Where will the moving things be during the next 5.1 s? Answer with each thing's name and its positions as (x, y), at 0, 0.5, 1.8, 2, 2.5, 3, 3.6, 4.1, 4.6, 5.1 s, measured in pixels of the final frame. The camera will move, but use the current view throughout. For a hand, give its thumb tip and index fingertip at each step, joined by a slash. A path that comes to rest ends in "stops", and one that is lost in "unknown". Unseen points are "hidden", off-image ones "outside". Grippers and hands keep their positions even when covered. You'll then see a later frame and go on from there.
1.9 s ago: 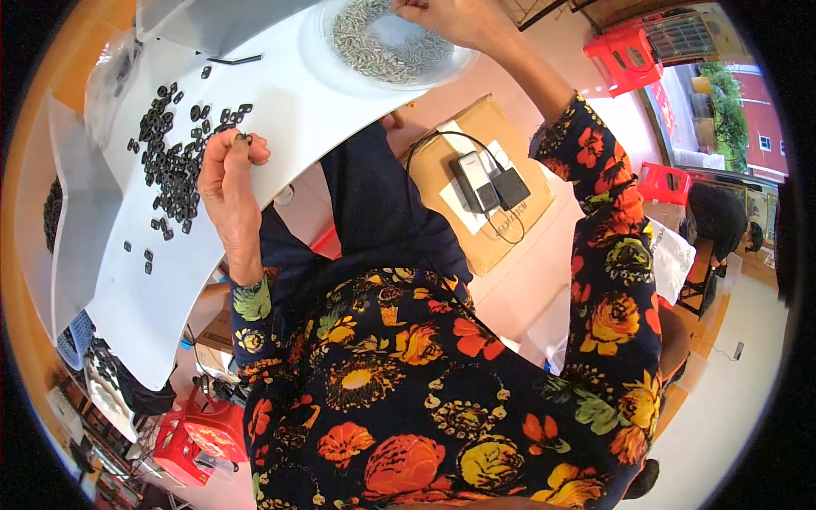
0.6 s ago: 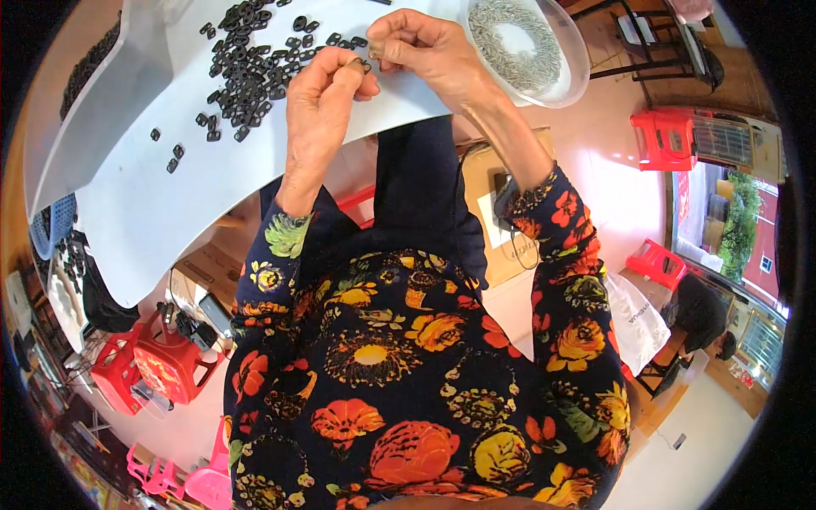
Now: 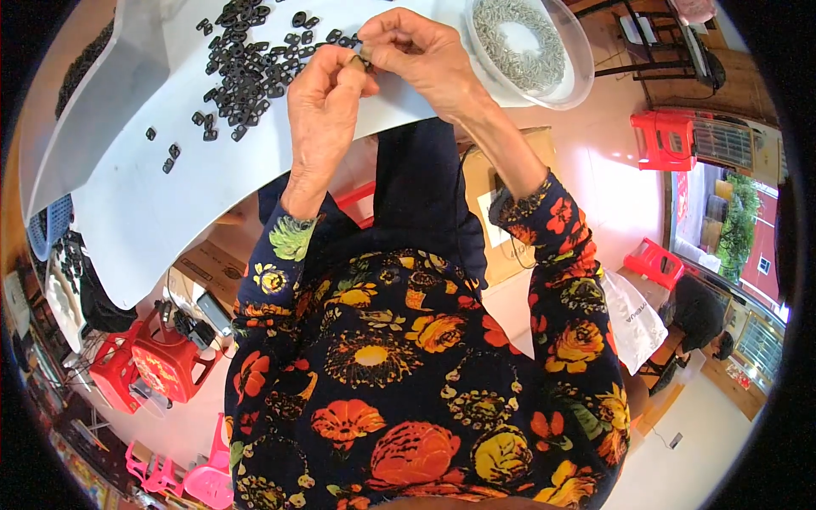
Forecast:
small black plastic cord-lock plunger: (363, 61) (364, 59) (362, 48) (365, 47) (364, 42) (363, 42) (368, 39) (374, 36) (371, 37) (368, 42)
black oval cord-lock housing: hidden hidden (294, 19) (309, 19) (355, 25) (358, 26) (373, 24) (380, 21) (373, 23) (370, 31)
left hand: (356, 61)/(366, 66) (359, 63)/(368, 65) (299, 18)/(299, 9) (300, 13)/(300, 9) (341, 19)/(355, 18) (344, 21)/(350, 20) (357, 21)/(367, 14) (368, 18)/(372, 36) (362, 18)/(364, 39) (359, 22)/(361, 39)
right hand: (368, 47)/(362, 36) (370, 46)/(366, 52) (372, 47)/(358, 36) (375, 46)/(361, 36) (374, 45)/(371, 21) (375, 47)/(373, 17) (382, 40)/(380, 10) (383, 36)/(383, 8) (384, 35)/(384, 13) (371, 53)/(365, 19)

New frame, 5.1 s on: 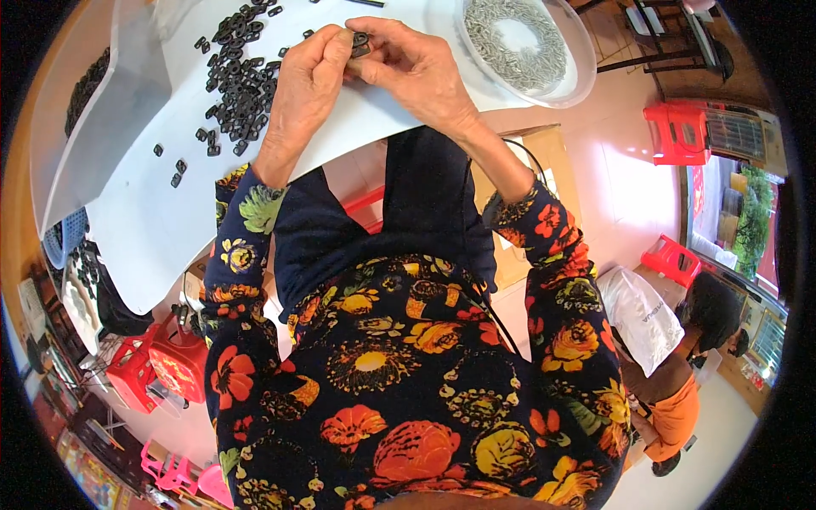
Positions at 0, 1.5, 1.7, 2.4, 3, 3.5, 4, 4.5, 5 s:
left hand: (346, 34)/(352, 50) (357, 40)/(360, 52) (361, 40)/(364, 54) (336, 77)/(354, 103) (339, 76)/(358, 109) (341, 70)/(359, 103) (343, 67)/(359, 100) (337, 71)/(351, 104) (332, 67)/(353, 90)
right hand: (361, 63)/(353, 30) (364, 64)/(359, 39) (368, 61)/(362, 39) outside (303, 4)/(303, 5) (311, 34)/(310, 29) (276, 31)/(277, 26) (332, 18)/(320, 14) (332, 36)/(325, 27)

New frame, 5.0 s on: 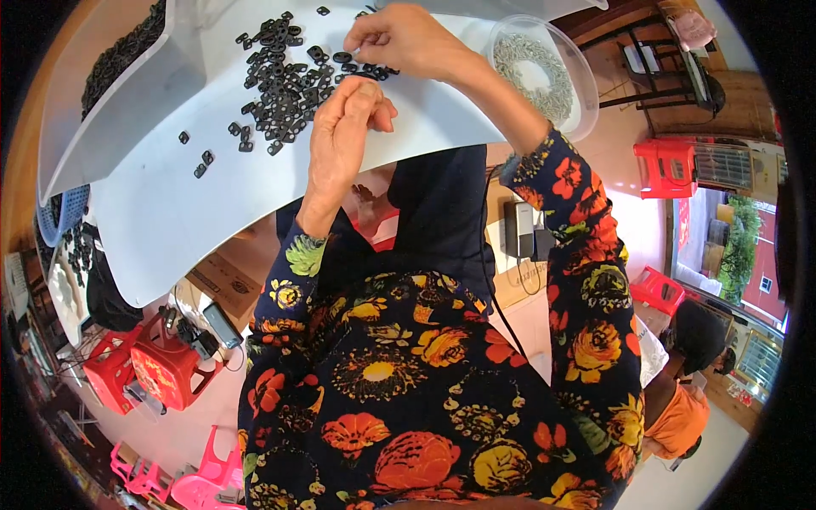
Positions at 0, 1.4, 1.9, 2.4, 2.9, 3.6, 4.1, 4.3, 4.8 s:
small black plastic cord-lock plunger: hidden (370, 84) (367, 91) (373, 91) (383, 90) (390, 94) (388, 93) (391, 93) (380, 91)
left hand: (369, 85)/(383, 109) (368, 87)/(378, 85) (358, 93)/(369, 90) (366, 92)/(375, 88) (375, 89)/(388, 92) (381, 94)/(391, 100) (384, 100)/(392, 103) (383, 98)/(390, 100) (380, 95)/(386, 95)
right hand: (365, 56)/(359, 47) (389, 79)/(391, 75) (509, 60)/(514, 60) (520, 65)/(520, 57) (397, 81)/(390, 77) (397, 81)/(393, 74) (395, 81)/(390, 75) (397, 81)/(390, 82) (388, 80)/(385, 86)

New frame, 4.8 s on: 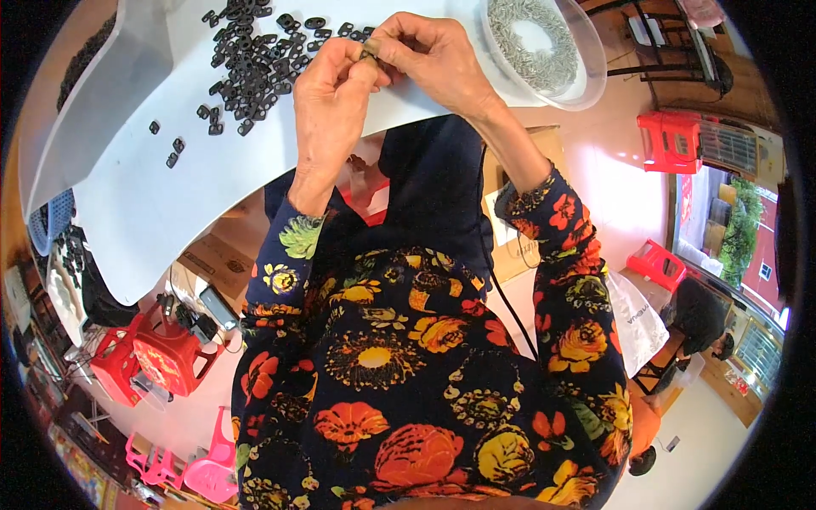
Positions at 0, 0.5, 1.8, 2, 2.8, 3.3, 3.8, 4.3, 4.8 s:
small black plastic cord-lock plunger: (367, 56) (374, 54) (377, 39) (376, 39) (378, 30) (380, 30) (379, 26) hidden hidden
black oval cord-lock housing: (315, 23) (315, 23) hidden hidden (373, 10) (385, 16) (380, 17) (379, 28) (382, 32)
left hand: (368, 61)/(375, 60) (368, 58)/(376, 61) (311, 20)/(322, 7) (315, 4)/outside (363, 7)/(369, 28) (367, 16)/(363, 35) (369, 12)/(378, 33) (372, 17)/(379, 38) (375, 22)/(383, 37)
right hand: (375, 44)/(373, 51) (377, 39)/(373, 48) (386, 40)/(378, 32) (390, 35)/(378, 30) (392, 31)/(390, 9) (392, 30)/(386, 3) (381, 34)/(379, 3) (374, 48)/(373, 14) (376, 49)/(376, 18)

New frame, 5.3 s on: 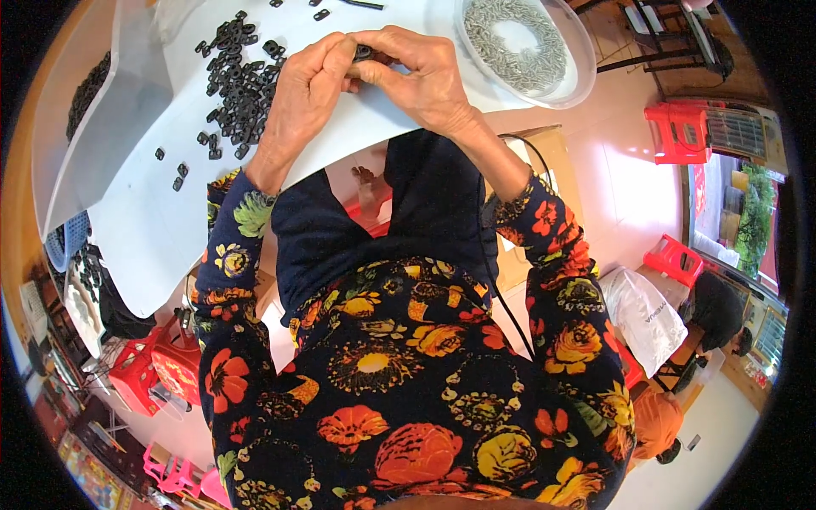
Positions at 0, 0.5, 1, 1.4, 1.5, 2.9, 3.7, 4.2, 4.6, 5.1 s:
small black plastic cord-lock plunger: (321, 14) (321, 14) (321, 14) (321, 14) (321, 14) hidden (340, 59) (341, 59) (350, 56) (341, 63)
left hand: (354, 43)/(362, 59) (347, 38)/(352, 56) (314, 67)/(331, 103) (326, 83)/(347, 112) (331, 86)/(348, 117) (327, 85)/(336, 117) (335, 65)/(347, 68) (341, 63)/(354, 71) (343, 61)/(355, 67) (337, 63)/(351, 62)

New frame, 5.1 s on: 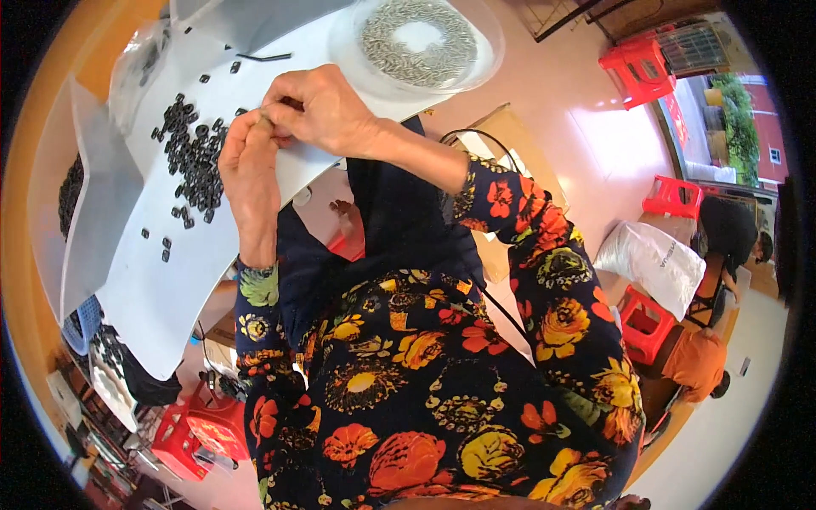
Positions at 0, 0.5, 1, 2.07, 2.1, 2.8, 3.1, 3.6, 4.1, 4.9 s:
small black plastic cord-lock plunger: (267, 117) (277, 121) (280, 125) (285, 126) (285, 126) (286, 127) (287, 127) (285, 129) (291, 130) (295, 126)
left hand: (263, 118)/(275, 113) (267, 124)/(273, 113) (269, 127)/(275, 118) (274, 129)/(278, 121) (274, 129)/(279, 120) (273, 131)/(277, 122) (277, 128)/(281, 119) (275, 130)/(279, 121) (273, 131)/(282, 128) (281, 131)/(287, 129)
right hand: (272, 106)/(275, 107) (407, 25)/(399, 23) (417, 31)/(415, 29) (413, 24)/(417, 20) (414, 25)/(418, 21) (403, 23)/(409, 20) (409, 30)/(413, 28) (399, 19)/(400, 16) (290, 114)/(283, 104) (285, 120)/(277, 110)

